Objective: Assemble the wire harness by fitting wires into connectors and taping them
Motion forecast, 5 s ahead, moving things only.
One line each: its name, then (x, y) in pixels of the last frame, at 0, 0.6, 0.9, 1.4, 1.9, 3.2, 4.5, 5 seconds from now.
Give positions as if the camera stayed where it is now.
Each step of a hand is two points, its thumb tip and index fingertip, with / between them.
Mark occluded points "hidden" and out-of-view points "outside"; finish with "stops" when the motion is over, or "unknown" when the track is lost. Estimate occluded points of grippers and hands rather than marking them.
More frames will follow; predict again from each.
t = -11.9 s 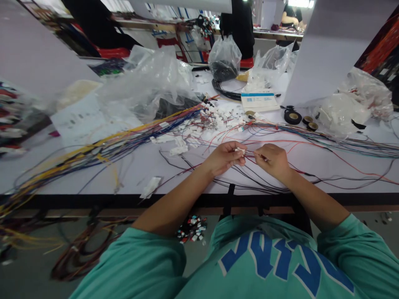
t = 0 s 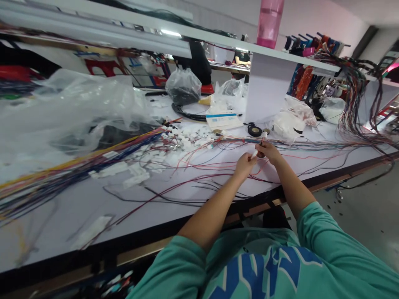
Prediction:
left hand: (257, 157)/(254, 161) (253, 157)/(253, 163) (254, 156)/(255, 161) (251, 155)/(253, 160) (254, 155)/(253, 153) (253, 153)/(251, 155) stops
right hand: (252, 147)/(258, 151) (255, 141)/(260, 147) (261, 134)/(263, 142) (258, 136)/(260, 144) (255, 146)/(257, 146) (263, 134)/(261, 140) (249, 149)/(248, 136) (249, 146)/(249, 136)

